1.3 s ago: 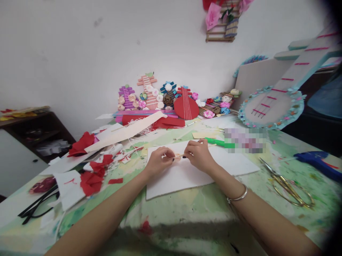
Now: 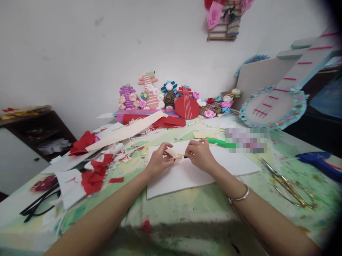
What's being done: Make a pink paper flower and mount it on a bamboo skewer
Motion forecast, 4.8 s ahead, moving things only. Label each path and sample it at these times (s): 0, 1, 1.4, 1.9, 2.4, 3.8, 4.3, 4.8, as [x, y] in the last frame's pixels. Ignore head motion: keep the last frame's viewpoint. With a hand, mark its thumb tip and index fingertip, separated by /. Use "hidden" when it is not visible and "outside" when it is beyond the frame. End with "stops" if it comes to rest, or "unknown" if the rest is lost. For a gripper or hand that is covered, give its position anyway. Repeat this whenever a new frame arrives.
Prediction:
pale pink paper flower: [178, 157] [176, 157] [176, 159] [175, 164] [176, 162] [175, 162] [175, 166] [175, 168]
bamboo skewer: [193, 151] [199, 141] [184, 155] [186, 156] [186, 152] [185, 152] [189, 153] [192, 153]
left hand: [174, 159]/[173, 149] [172, 158]/[172, 148] [178, 164]/[174, 156] [181, 160]/[179, 158] [178, 156]/[176, 156] [180, 162]/[178, 157] [180, 157]/[177, 159] [180, 156]/[178, 160]
right hand: [188, 152]/[187, 157] [197, 142]/[195, 145] [177, 159]/[178, 157] [179, 158]/[181, 158] [179, 155]/[184, 154] [182, 157]/[185, 157] [183, 152]/[179, 154] [184, 153]/[174, 151]

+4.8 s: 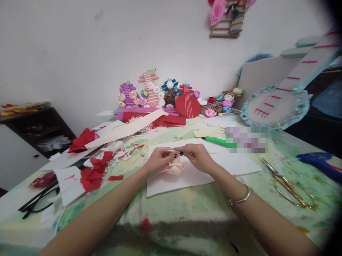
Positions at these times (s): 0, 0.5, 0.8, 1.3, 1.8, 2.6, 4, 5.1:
pale pink paper flower: [175, 166] [175, 165] [176, 165] [177, 163] [177, 162] [176, 162] [176, 159] [176, 157]
right hand: [184, 152]/[174, 150] [183, 152]/[174, 150] [182, 152]/[182, 155] stops

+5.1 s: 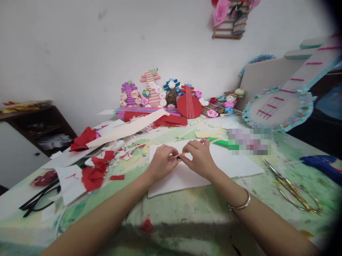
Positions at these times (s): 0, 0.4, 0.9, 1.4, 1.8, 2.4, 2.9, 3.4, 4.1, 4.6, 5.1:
bamboo skewer: [198, 148] [197, 148] [200, 148] [199, 148] [200, 148] [195, 146] [172, 129] [171, 128] [174, 128] [186, 132] [191, 137]
left hand: [178, 157]/[177, 157] [177, 157]/[178, 158] [176, 156]/[178, 158] [175, 155]/[177, 158] [175, 156]/[180, 158] [175, 157]/[176, 158] [171, 149]/[173, 147] [173, 149]/[174, 146] [174, 149]/[172, 148] [179, 156]/[172, 154] [181, 162]/[173, 158]
right hand: [181, 154]/[185, 155] [182, 153]/[185, 155] [181, 155]/[185, 156] [181, 154]/[185, 156] [181, 154]/[185, 155] [182, 152]/[183, 150] [189, 143]/[187, 139] [184, 147]/[182, 144] [184, 147]/[183, 144] [184, 145]/[182, 145] [184, 147]/[184, 150]

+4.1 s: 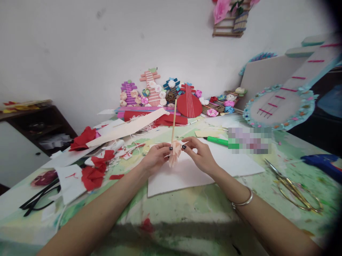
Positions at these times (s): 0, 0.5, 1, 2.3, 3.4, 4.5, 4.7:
pale pink paper flower: [175, 152] [177, 159] [178, 163] stops
bamboo skewer: [174, 127] [185, 131] [191, 136] stops
left hand: [174, 148]/[171, 147] [179, 156]/[172, 153] [181, 161]/[173, 157] [182, 160]/[182, 158] [182, 161]/[179, 159] stops
right hand: [184, 146]/[182, 143] [184, 145]/[182, 144] [183, 147]/[183, 149] stops

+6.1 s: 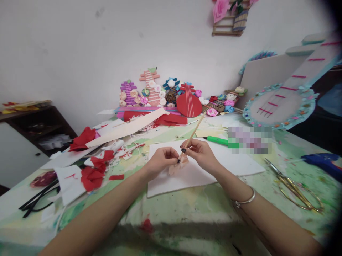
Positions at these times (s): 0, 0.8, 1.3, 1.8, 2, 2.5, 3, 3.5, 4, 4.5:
pale pink paper flower: [178, 164] [178, 164] [178, 164] [178, 164] [179, 164] [178, 164] [179, 164] [179, 165] [178, 163] [188, 167]
bamboo skewer: [192, 136] [193, 136] [193, 136] [193, 136] [192, 136] [193, 136] [192, 136] [193, 137] [202, 132] [198, 135]
left hand: [182, 162]/[178, 159] [182, 162]/[178, 159] [182, 162]/[178, 159] [182, 161]/[178, 159] [182, 161]/[178, 159] [181, 162]/[178, 160] [181, 162]/[178, 159] [181, 163]/[179, 160] [179, 161]/[179, 157] [181, 170]/[180, 162]
right hand: [183, 149]/[183, 149] [183, 149]/[183, 149] [183, 150]/[182, 149] [183, 150]/[182, 150] [183, 149]/[183, 149] [183, 149]/[183, 149] [184, 149]/[183, 149] [188, 143]/[188, 145] [199, 133]/[196, 142] [196, 136]/[195, 130]

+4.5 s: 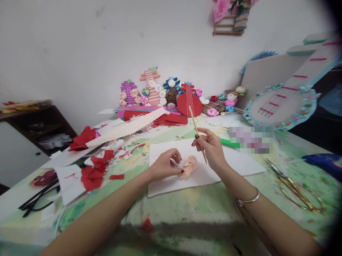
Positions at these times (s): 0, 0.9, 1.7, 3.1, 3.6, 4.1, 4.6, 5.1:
pale pink paper flower: [189, 167] [195, 164] [183, 155] [180, 156] [181, 155] [181, 151] [177, 158] [179, 160]
bamboo skewer: [198, 135] [206, 132] [191, 145] [189, 150] [192, 148] [197, 145] [190, 152] [190, 152]
left hand: [182, 170]/[181, 162] [187, 172]/[188, 172] [176, 154]/[175, 156] [181, 154]/[180, 150] [176, 155]/[177, 149] [171, 154]/[171, 149] [180, 160]/[181, 154] [181, 160]/[182, 156]
right hand: [196, 136]/[196, 130] [199, 134]/[196, 135] [190, 150]/[183, 150] [181, 156]/[184, 157] [184, 152]/[187, 153] [190, 148]/[193, 149] [182, 154]/[186, 155] [182, 153]/[187, 154]

